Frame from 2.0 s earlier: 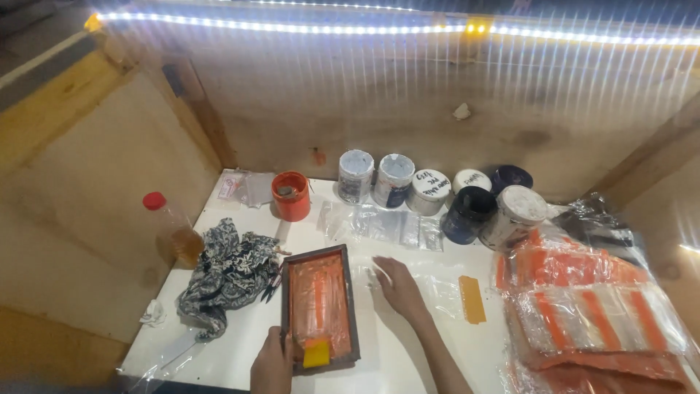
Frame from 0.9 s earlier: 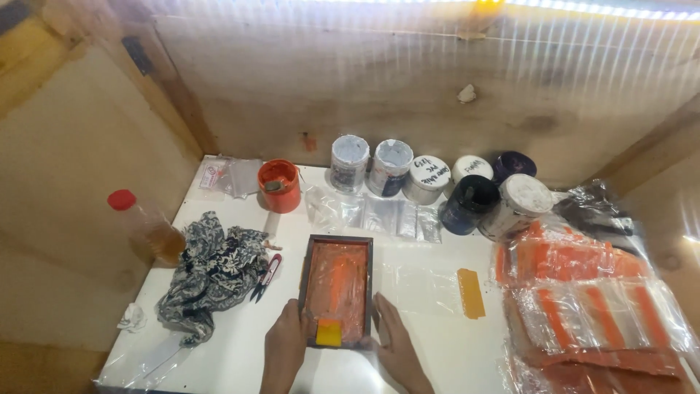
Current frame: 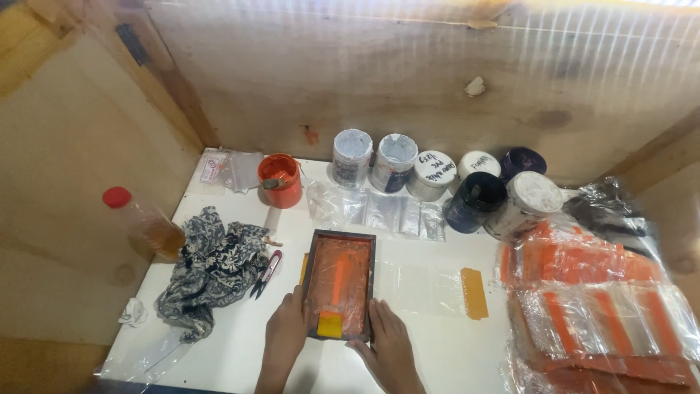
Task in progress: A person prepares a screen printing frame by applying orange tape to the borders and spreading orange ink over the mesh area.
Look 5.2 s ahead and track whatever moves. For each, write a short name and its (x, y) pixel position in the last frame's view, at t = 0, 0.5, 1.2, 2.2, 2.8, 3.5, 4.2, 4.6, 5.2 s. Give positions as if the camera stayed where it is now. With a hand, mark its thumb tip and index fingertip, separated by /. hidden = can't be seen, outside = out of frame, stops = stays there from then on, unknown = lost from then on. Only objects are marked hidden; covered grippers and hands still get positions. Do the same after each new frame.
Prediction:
small yellow squeegee: (329, 324) (329, 329) (329, 329) (333, 253) (330, 295) (329, 280) (324, 272) (323, 322) (335, 273)
left hand: (306, 304)/(302, 300) (311, 310)/(296, 286) (294, 320)/(315, 257) (292, 284)/(306, 263) (299, 317)/(314, 249) (303, 297)/(314, 256) (302, 292)/(315, 254) (299, 306)/(314, 253) (303, 300)/(314, 256)
right hand: (349, 340)/(371, 301) (352, 338)/(374, 328) (343, 335)/(376, 334) (340, 260)/(336, 254) (335, 307)/(331, 296) (337, 292)/(333, 299) (327, 282)/(326, 287) (322, 323)/(322, 320) (338, 281)/(335, 281)

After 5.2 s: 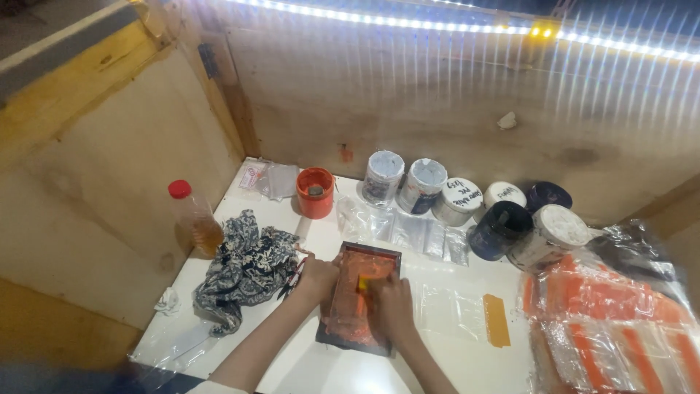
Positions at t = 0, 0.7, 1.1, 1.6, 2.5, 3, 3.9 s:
small yellow squeegee: (364, 283) (376, 270) (371, 303) (350, 311) (347, 321) (349, 324) (367, 291)
left hand: (328, 307)/(341, 266) (322, 305)/(340, 272) (328, 316)/(341, 273) (325, 319)/(337, 269) (323, 309)/(337, 269) (338, 286)/(343, 264) (329, 295)/(346, 260)
right hand: (366, 291)/(363, 291) (381, 275)/(376, 275) (368, 317)/(371, 300) (356, 318)/(349, 312) (352, 330)/(348, 320) (356, 333)/(349, 327) (371, 291)/(364, 291)

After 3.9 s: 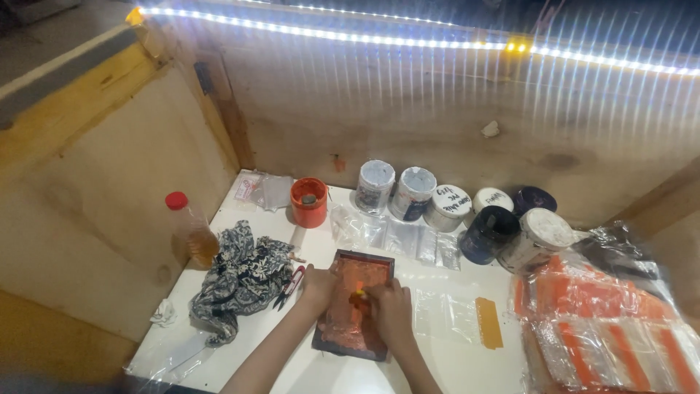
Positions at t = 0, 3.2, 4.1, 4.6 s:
small yellow squeegee: (362, 294) hidden (348, 316) (353, 295)
left hand: (325, 301)/(341, 266) (407, 280)/(412, 275) (313, 329)/(342, 273) (316, 330)/(339, 272)
right hand: (365, 295)/(359, 294) outside (362, 327)/(363, 328) (360, 308)/(353, 296)

